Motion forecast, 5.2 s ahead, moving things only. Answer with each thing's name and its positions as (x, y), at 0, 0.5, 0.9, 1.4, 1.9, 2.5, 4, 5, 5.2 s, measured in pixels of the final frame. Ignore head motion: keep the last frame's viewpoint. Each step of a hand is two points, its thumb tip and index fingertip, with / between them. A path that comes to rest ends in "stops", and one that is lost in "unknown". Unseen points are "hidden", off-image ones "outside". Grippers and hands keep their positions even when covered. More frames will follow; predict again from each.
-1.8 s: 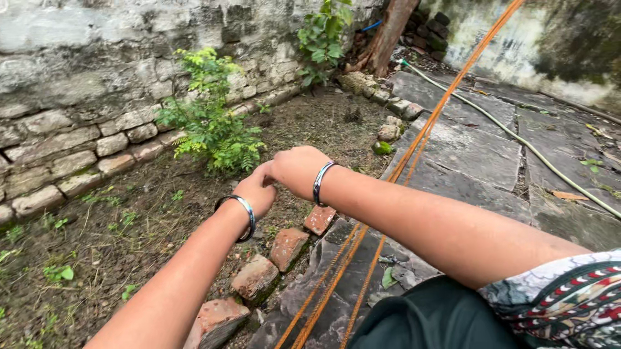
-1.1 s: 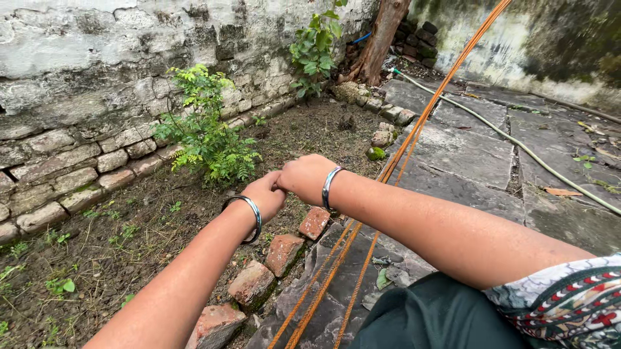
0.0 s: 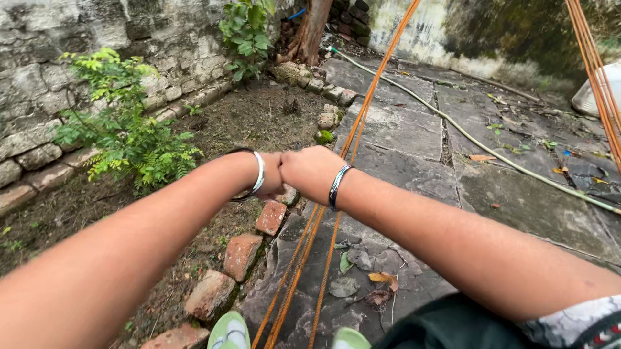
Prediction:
left hand: (280, 193)/(283, 176) (261, 195)/(269, 176) (265, 178)/(273, 170) (235, 183)/(248, 160) (213, 204)/(218, 189) (214, 230)/(224, 204) (223, 226)/(232, 202) (234, 222)/(244, 197) (236, 220)/(246, 195)
right hand: (294, 179)/(294, 176) (284, 180)/(281, 177) (282, 169)/(278, 168) (253, 168)/(246, 166) (221, 186)/(214, 182) (227, 211)/(226, 211) (262, 212)/(259, 206) (251, 221)/(248, 219) (264, 215)/(257, 212)

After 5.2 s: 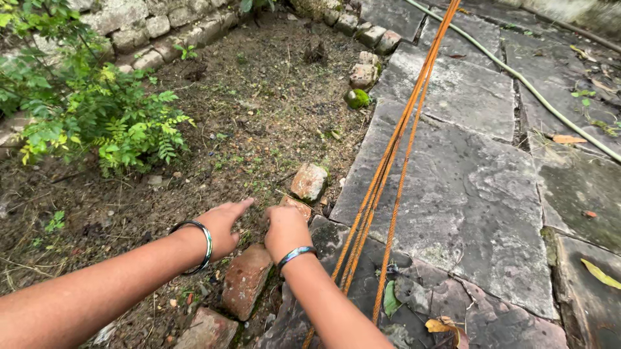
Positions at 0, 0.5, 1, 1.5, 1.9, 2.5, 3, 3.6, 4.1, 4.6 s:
rusty metal garden blade tool: hidden (264, 233) (254, 253) (285, 245) (279, 258) (275, 262) (304, 274) (279, 246) (292, 261) (269, 272)
left hand: (235, 236)/(251, 197) (232, 233)/(242, 196) (229, 248)/(247, 217) (230, 251)/(247, 220) (230, 248)/(248, 218) (245, 258)/(266, 226) (241, 265)/(262, 237) (237, 249)/(249, 214) (233, 258)/(248, 227) (232, 256)/(252, 227)
right hand: (276, 229)/(266, 224) (272, 230)/(260, 223) (290, 268)/(276, 261) (313, 244)/(303, 237) (303, 256)/(292, 251) (296, 260)/(286, 260) (336, 275)/(324, 272) (303, 253)/(295, 245) (324, 283)/(306, 266) (289, 271)/(284, 266)

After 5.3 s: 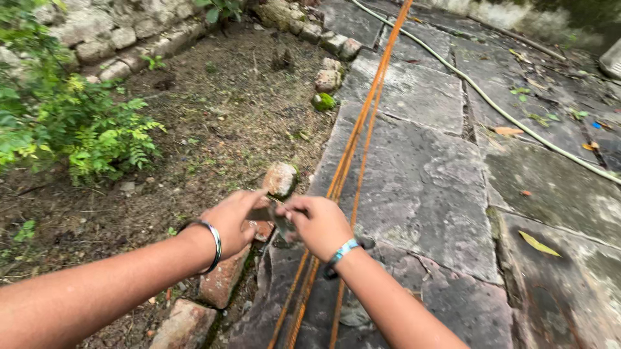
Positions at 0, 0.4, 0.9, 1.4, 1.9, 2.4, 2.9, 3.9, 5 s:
rusty metal garden blade tool: (274, 212) (273, 208) (274, 221) (325, 216) (341, 269) (403, 261) (453, 282) (605, 328) (589, 334)
left hand: (254, 230)/(265, 193) (277, 204)/(270, 194) (286, 199)/(279, 185) (327, 195)/(323, 170) (343, 242)/(336, 232) (408, 235)/(395, 221) (455, 247)/(443, 232) (598, 288)/(584, 262) (575, 306)/(577, 285)
right hand: (290, 213)/(282, 210) (279, 199)/(277, 194) (296, 191)/(291, 181) (350, 183)/(363, 164) (363, 252)/(360, 233) (423, 247)/(432, 226) (488, 249)/(491, 226) outside outside

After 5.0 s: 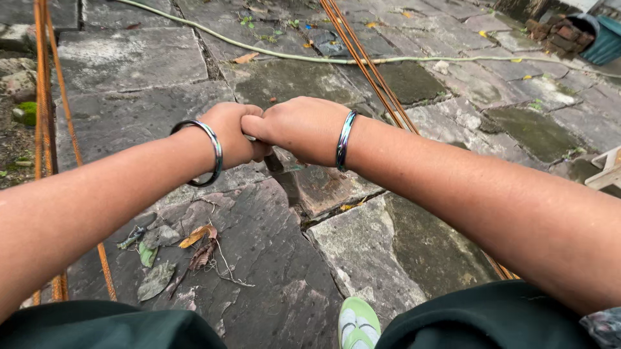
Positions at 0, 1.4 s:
rusty metal garden blade tool: (276, 167) (241, 93)
left hand: (267, 154)/(265, 139) (231, 85)/(232, 82)
right hand: (276, 143)/(264, 131) (240, 74)/(230, 64)

